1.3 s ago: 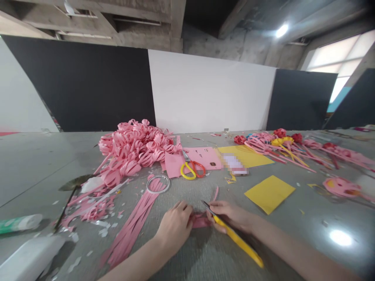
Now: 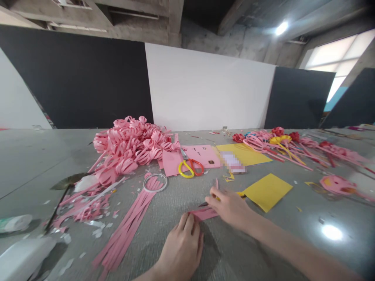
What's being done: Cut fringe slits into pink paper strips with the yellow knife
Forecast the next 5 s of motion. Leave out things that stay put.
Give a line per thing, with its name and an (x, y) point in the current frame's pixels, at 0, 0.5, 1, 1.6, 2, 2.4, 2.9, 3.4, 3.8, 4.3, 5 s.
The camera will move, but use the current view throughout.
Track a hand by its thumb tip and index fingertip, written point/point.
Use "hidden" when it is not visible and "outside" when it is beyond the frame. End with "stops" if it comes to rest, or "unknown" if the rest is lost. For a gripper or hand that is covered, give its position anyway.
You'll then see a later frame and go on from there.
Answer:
yellow utility knife: (227, 198) (224, 202) (225, 202) (225, 201) (227, 201) (228, 200) (230, 199) (235, 198) (234, 224) stops
wide pink paper strip: (211, 212) (213, 212) (213, 212) (213, 212) (213, 212) (213, 213) (213, 213) (214, 214) (204, 216) stops
narrow pink paper strip: (216, 186) (215, 187) (212, 187) (212, 187) (213, 187) (213, 187) (213, 187) (211, 195) (208, 194) stops
left hand: (197, 232)/(200, 223) (196, 232)/(200, 225) (196, 232)/(200, 227) (195, 233)/(200, 225) (195, 233)/(200, 228) (195, 233)/(200, 224) (195, 233)/(200, 226) (190, 222)/(196, 223) (186, 215)/(190, 215) (192, 210)/(191, 216) (183, 222)/(188, 216)
right hand: (213, 203)/(208, 203) (213, 208)/(201, 204) (211, 208)/(201, 206) (211, 207)/(203, 207) (212, 208)/(206, 207) (214, 207)/(206, 206) (216, 206)/(208, 206) (220, 195)/(214, 194) (211, 205)/(213, 214) (211, 205)/(213, 214) (214, 203)/(216, 211)

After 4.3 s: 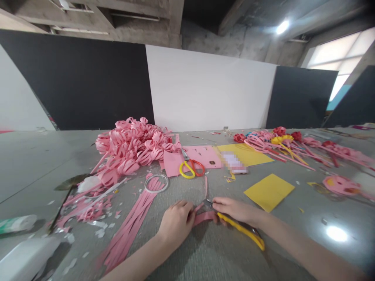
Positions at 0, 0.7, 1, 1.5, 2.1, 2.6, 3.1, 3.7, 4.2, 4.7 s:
yellow utility knife: (236, 223) (238, 223) (238, 223) (231, 199) (223, 203) (222, 206) (223, 205) (224, 204) stops
wide pink paper strip: (205, 216) (205, 216) (204, 215) (217, 217) (216, 213) stops
narrow pink paper strip: (206, 195) (207, 194) (207, 196) (213, 199) (212, 190) stops
left hand: (193, 210)/(193, 216) (184, 223)/(190, 217) (190, 243)/(192, 227) (197, 239)/(200, 223) stops
right hand: (212, 205)/(214, 214) (215, 203)/(217, 211) (215, 202)/(218, 211) (217, 194)/(214, 195) (211, 209)/(201, 205) (210, 211)/(202, 208) (209, 210)/(202, 208) (211, 207)/(205, 209) (213, 207)/(209, 210) (214, 207)/(209, 209)

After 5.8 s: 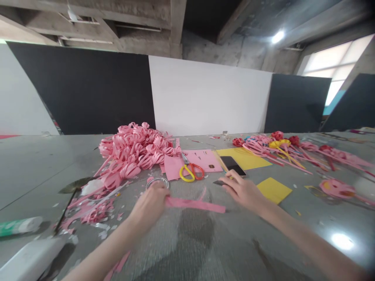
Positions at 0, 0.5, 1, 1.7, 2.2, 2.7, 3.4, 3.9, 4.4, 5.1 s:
yellow utility knife: (237, 187) (240, 183) (236, 190) (233, 207) (230, 208) (229, 208) (233, 209) (239, 208) stops
wide pink paper strip: (193, 205) (170, 219) (142, 237) (162, 221) hidden hidden (162, 222) (162, 222) (162, 221) (164, 225)
narrow pink paper strip: (201, 196) (174, 212) (139, 233) (149, 231) hidden hidden (148, 232) (149, 232) (149, 231) (152, 229)
left hand: (162, 195)/(170, 201) (132, 174)/(142, 171) (192, 222)/(197, 224) (203, 249)/(208, 219) unknown
right hand: (226, 186)/(220, 182) (229, 181)/(223, 177) (224, 187)/(219, 184) (217, 205)/(214, 203) (214, 213)/(211, 212) (214, 213)/(212, 213) (218, 212)/(216, 213) (224, 210)/(218, 210) stops

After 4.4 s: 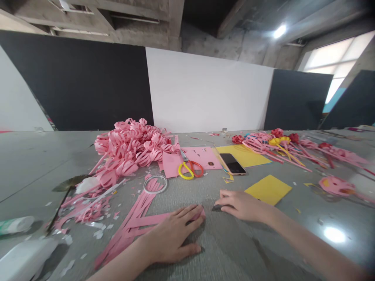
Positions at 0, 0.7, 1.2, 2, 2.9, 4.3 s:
yellow utility knife: (238, 205) (239, 205) (242, 208) (201, 216) (230, 202) (231, 195)
wide pink paper strip: (159, 220) (161, 224) (168, 218) (210, 188) stops
narrow pink paper strip: (146, 231) (149, 228) (171, 227) (164, 227) (170, 227) (168, 194)
left hand: (202, 253)/(208, 217) (203, 269)/(212, 231) (202, 247)/(203, 199) (208, 220)/(204, 226) (203, 255)/(205, 239) (186, 214)/(177, 205)
right hand: (224, 208)/(216, 208) (223, 207)/(216, 208) (221, 195)/(213, 194) (208, 205)/(202, 197) (224, 188)/(220, 184) (224, 228)/(215, 219)

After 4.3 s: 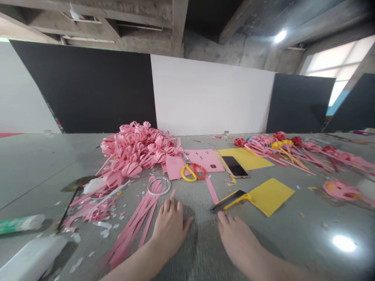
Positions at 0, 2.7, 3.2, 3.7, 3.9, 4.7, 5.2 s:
bunch of pink paper strips: (135, 224) hidden (126, 208) (177, 216) (190, 218) stops
right hand: (227, 230)/(218, 221) (164, 185)/(162, 188) unknown

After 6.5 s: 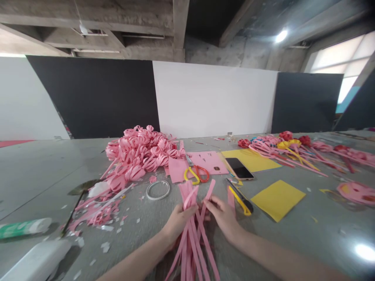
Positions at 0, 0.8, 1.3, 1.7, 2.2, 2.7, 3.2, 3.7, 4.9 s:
bunch of pink paper strips: (191, 226) (195, 227) (194, 227) (195, 227) (197, 225) (199, 226) (202, 226) (203, 226) (205, 226)
right hand: (204, 201)/(204, 206) (204, 202)/(201, 205) (202, 203)/(198, 204) (199, 209)/(196, 205) (206, 199)/(205, 205) (200, 206)/(200, 208) (201, 205)/(198, 200) (201, 206)/(198, 204) (203, 202)/(200, 202)

